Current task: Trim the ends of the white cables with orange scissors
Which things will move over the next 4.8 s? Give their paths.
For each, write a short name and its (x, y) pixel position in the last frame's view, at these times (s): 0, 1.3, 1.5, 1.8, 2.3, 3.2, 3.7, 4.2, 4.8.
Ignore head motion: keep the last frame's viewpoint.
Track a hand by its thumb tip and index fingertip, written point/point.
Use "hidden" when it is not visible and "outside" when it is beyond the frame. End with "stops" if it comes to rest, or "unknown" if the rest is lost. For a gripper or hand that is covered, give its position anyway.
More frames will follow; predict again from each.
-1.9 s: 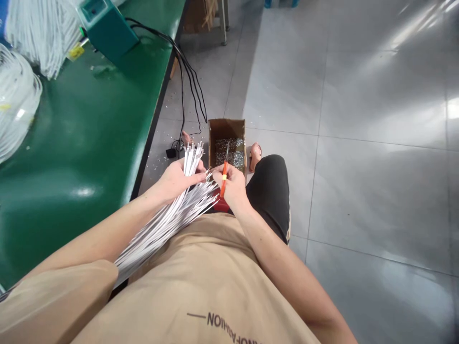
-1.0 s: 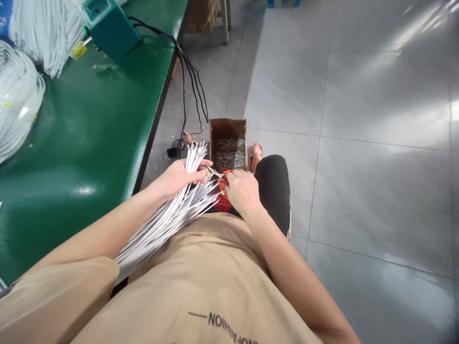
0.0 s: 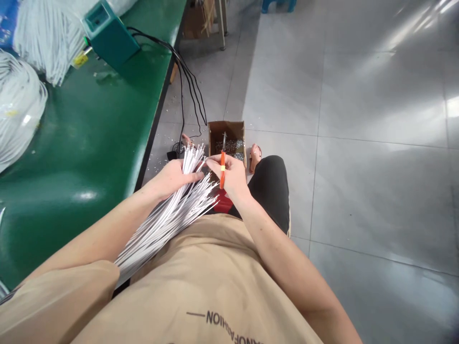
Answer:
orange scissors: (223, 164) (218, 177) (217, 178) (226, 174) (227, 169) (228, 168) (228, 167) (224, 172) (212, 177)
left hand: (204, 176)/(204, 165) (204, 171)/(195, 166) (204, 173)/(195, 167) (206, 171)/(195, 166) (206, 172)/(197, 169) (203, 169)/(203, 166) (204, 170)/(197, 163) (205, 170)/(193, 163) (202, 170)/(193, 164)
right hand: (210, 164)/(209, 161) (217, 179)/(224, 183) (214, 179)/(221, 181) (214, 171)/(216, 173) (210, 167)/(209, 170) (214, 163)/(214, 159) (213, 165)/(213, 163) (209, 168)/(214, 171) (210, 178)/(216, 182)

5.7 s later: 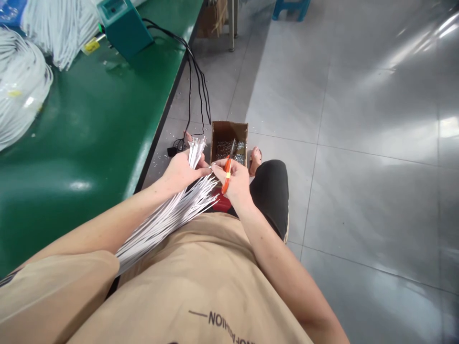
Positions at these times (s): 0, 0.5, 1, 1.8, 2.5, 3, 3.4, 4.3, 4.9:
orange scissors: (228, 169) (232, 169) (229, 168) (228, 164) (217, 173) (217, 174) (219, 173) (227, 165) (223, 159)
left hand: (213, 173)/(202, 164) (211, 170)/(203, 165) (210, 170)/(200, 163) (208, 169)/(201, 161) (208, 164)/(199, 160) (208, 166)/(200, 161) (206, 165)/(198, 161) (211, 169)/(202, 166) (206, 166)/(201, 159)
right hand: (213, 168)/(214, 167) (217, 168)/(217, 165) (213, 164)/(215, 163) (213, 158)/(216, 169) (214, 175)/(221, 179) (214, 176)/(221, 179) (215, 175)/(222, 179) (214, 163)/(215, 166) (208, 154)/(211, 154)

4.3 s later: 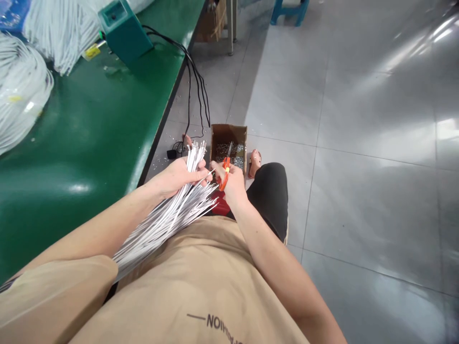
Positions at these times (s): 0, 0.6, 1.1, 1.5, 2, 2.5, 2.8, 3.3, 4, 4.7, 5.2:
orange scissors: (226, 169) (222, 163) (221, 171) (216, 173) (215, 174) (232, 162) (227, 166) (223, 167) (231, 155) (236, 164) (222, 175)
left hand: (210, 173)/(202, 170) (205, 170)/(200, 163) (206, 163)/(197, 159) (206, 165)/(198, 161) (207, 165)/(197, 161) (209, 168)/(199, 166) (209, 170)/(197, 165) (208, 171)/(196, 163) (204, 162)/(202, 158) (213, 166)/(205, 160) (215, 169)/(206, 162)
right hand: (213, 167)/(215, 170) (207, 159)/(210, 158) (212, 169)/(217, 172) (214, 176)/(221, 180) (215, 176)/(220, 179) (214, 165)/(212, 162) (211, 167)/(216, 168) (208, 164)/(209, 164) (215, 155)/(217, 158) (224, 157)/(220, 159) (216, 177)/(224, 180)

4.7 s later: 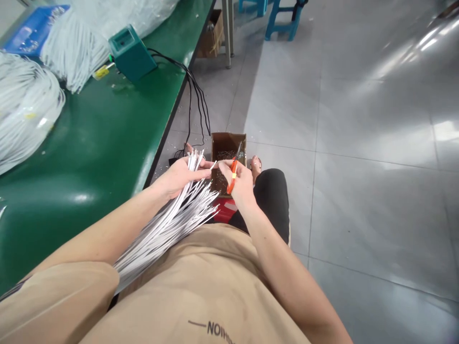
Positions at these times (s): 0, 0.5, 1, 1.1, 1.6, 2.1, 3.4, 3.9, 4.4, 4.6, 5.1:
orange scissors: (234, 171) (221, 182) (219, 182) (220, 181) (226, 182) (232, 175) (228, 172) (233, 175) (231, 173) (237, 176) (224, 180)
left hand: (212, 173)/(204, 167) (214, 176)/(205, 170) (213, 177)/(205, 169) (213, 176)/(205, 170) (212, 174)/(205, 172) (214, 175)/(206, 174) (215, 178)/(208, 171) (212, 174)/(204, 169) (215, 177)/(216, 165) stops
right hand: (221, 165)/(219, 167) (215, 184)/(223, 186) (216, 182)/(224, 186) (217, 182)/(224, 185) (219, 181)/(226, 185) (217, 172)/(219, 173) (215, 169)/(216, 169) (221, 172)/(219, 170) (217, 172)/(219, 174) (222, 171)/(222, 171) (222, 181)/(227, 184)

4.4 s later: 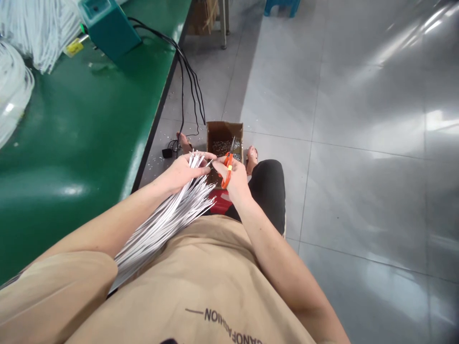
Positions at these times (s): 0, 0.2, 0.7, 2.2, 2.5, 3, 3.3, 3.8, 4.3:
orange scissors: (229, 165) (235, 169) (222, 172) (222, 174) (229, 163) (232, 168) (233, 168) (233, 166) (229, 166)
left hand: (212, 170)/(213, 157) (210, 167)/(209, 154) (210, 167)/(209, 155) (210, 165)/(203, 162) (212, 168)/(203, 165) (211, 169)/(204, 165) stops
right hand: (214, 165)/(216, 166) (219, 163)/(219, 163) (220, 173)/(225, 176) (216, 174)/(223, 177) (213, 164)/(214, 161) (215, 164)/(214, 162) (217, 164)/(216, 165) (217, 169)/(217, 165) (215, 170)/(217, 168)

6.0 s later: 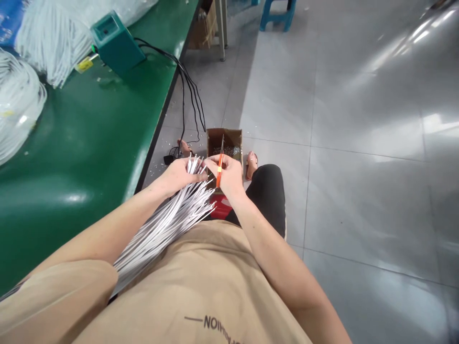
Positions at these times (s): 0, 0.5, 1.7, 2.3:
orange scissors: (220, 165) (231, 170) (219, 179) (232, 169)
right hand: (209, 163)/(209, 160) (218, 161)/(217, 170) (218, 180)/(225, 184) (215, 167)/(215, 165)

